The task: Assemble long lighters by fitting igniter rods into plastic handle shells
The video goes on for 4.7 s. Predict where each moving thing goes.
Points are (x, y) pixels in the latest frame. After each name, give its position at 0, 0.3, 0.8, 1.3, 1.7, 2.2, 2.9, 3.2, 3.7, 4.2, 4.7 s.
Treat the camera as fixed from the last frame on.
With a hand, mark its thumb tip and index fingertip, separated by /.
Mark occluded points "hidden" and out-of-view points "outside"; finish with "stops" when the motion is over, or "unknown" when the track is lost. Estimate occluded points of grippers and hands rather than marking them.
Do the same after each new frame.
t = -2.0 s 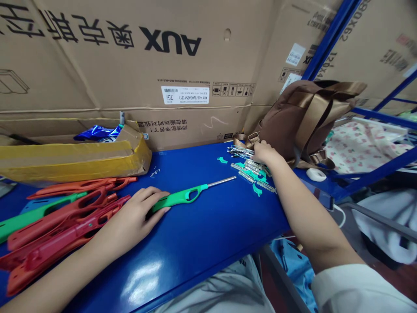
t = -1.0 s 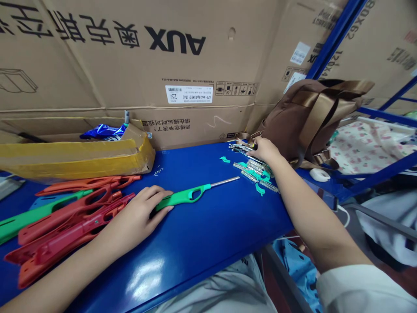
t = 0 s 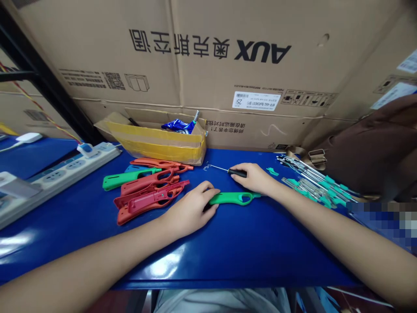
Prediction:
green long lighter with metal rod: (237, 198) (237, 198) (237, 198) (237, 198) (237, 198) (237, 198) (242, 198) (245, 200) (246, 201) (251, 200) (251, 200)
black and yellow screwdriver: (235, 172) (240, 168) (235, 175) (242, 167) (238, 170) (242, 174) (244, 172) (242, 179) (245, 176) (257, 173) (257, 179)
tiny silver screw: hidden hidden hidden hidden hidden hidden hidden (214, 186) (218, 180) (223, 182) (224, 193)
left hand: (217, 204)/(224, 194) (217, 205)/(224, 195) (220, 204)/(225, 196) (220, 204)/(226, 195) (221, 205)/(226, 196) (221, 206)/(226, 195) (221, 205)/(227, 196) (225, 215)/(232, 202) (225, 215)/(232, 203) (228, 204)/(229, 191) (226, 197)/(228, 194)
right hand: (234, 175)/(228, 173) (239, 172)/(235, 171) (235, 178)/(231, 175) (243, 171)/(242, 166) (237, 172)/(237, 168) (245, 173)/(244, 171) (247, 171)/(248, 166) (244, 176)/(246, 172) (247, 173)/(250, 169) (261, 163)/(267, 163) (261, 168)/(264, 165)

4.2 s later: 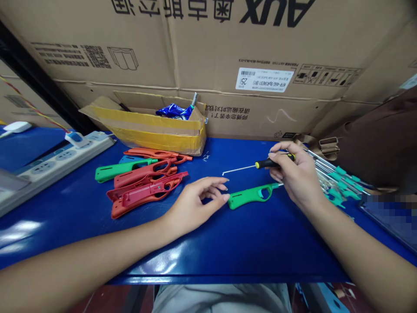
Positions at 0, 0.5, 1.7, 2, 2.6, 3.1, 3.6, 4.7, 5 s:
black and yellow screwdriver: (262, 164) (262, 171) (264, 178) (263, 171) (262, 169) (259, 171) (261, 166) (268, 172) (263, 178)
tiny silver screw: (223, 174) (224, 185) (226, 195) (223, 182) (220, 178) (219, 177) (219, 176) (235, 195) (236, 199)
left hand: (229, 197)/(230, 184) (226, 190)/(229, 187) (225, 196)/(227, 198) (223, 181)/(224, 183) (222, 179)/(222, 181) (220, 178)/(219, 179) (220, 176)/(222, 178) (234, 210)/(235, 188) (240, 212)/(241, 193)
right hand: (267, 153)/(274, 152) (267, 159)/(271, 155) (269, 166)/(276, 157) (270, 161)/(280, 155) (270, 160)/(280, 155) (267, 164)/(275, 157) (269, 162)/(281, 148) (277, 151)/(279, 157) (268, 158)/(271, 162)

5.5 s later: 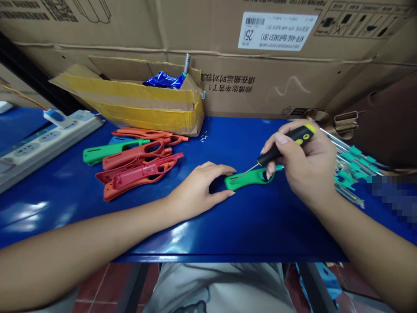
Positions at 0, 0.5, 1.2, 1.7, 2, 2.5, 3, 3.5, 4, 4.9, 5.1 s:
green long lighter with metal rod: (255, 177) (256, 178) (256, 179) (255, 178) (256, 178) (253, 182) (254, 179) (254, 180) (253, 180) (254, 180) (244, 182)
black and yellow screwdriver: (265, 159) (266, 159) (266, 159) (264, 160) (262, 161) (250, 159) (252, 159) (251, 161) (254, 162) (253, 171) (259, 177)
right hand: (272, 134)/(280, 139) (273, 134)/(280, 139) (273, 135)/(279, 140) (272, 137)/(278, 142) (261, 142)/(268, 143) (238, 150)/(244, 128) (247, 162)/(256, 117) (248, 159)/(253, 122) (244, 164)/(252, 123) (275, 165)/(255, 126) (253, 171)/(261, 148)

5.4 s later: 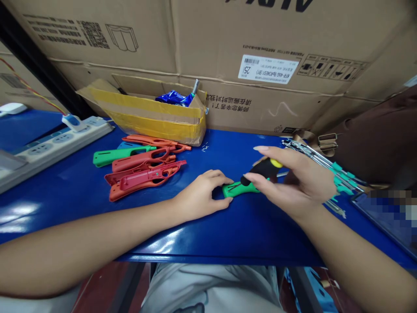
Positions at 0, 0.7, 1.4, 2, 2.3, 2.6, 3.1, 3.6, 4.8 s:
right hand: (248, 169)/(255, 149) (254, 166)/(250, 136) (258, 166)/(249, 136) (253, 167)/(247, 140) (249, 168)/(247, 145) (247, 170)/(248, 148) (256, 166)/(243, 144) (256, 167)/(243, 144) (248, 170)/(245, 146)

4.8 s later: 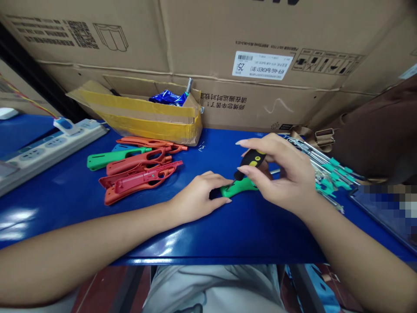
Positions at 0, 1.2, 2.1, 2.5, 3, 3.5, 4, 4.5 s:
right hand: (243, 169)/(239, 145) (243, 170)/(239, 149) (249, 168)/(237, 137) (250, 165)/(235, 141) (243, 167)/(239, 145) (239, 168)/(244, 147) (239, 173)/(240, 153) (251, 161)/(242, 137)

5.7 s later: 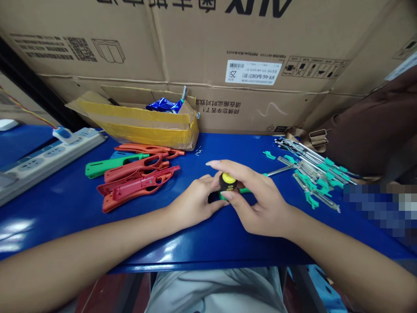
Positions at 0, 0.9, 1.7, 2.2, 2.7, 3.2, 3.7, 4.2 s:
green long lighter with metal rod: (243, 190) (238, 189) (239, 174) (235, 133) stops
black and yellow screwdriver: (227, 183) (238, 167) (266, 167) (273, 163) (274, 163) (286, 133) (284, 142) (278, 146)
left hand: (228, 200)/(234, 191) (227, 203)/(233, 191) (227, 178)/(233, 171) (225, 137)/(227, 131) unknown
right hand: (226, 193)/(209, 169) (231, 172)/(224, 152) (269, 142)/(267, 145) (275, 141)/(274, 144) (275, 141)/(274, 144) (289, 129)/(298, 135) (282, 145)/(285, 139) (279, 145)/(275, 144)

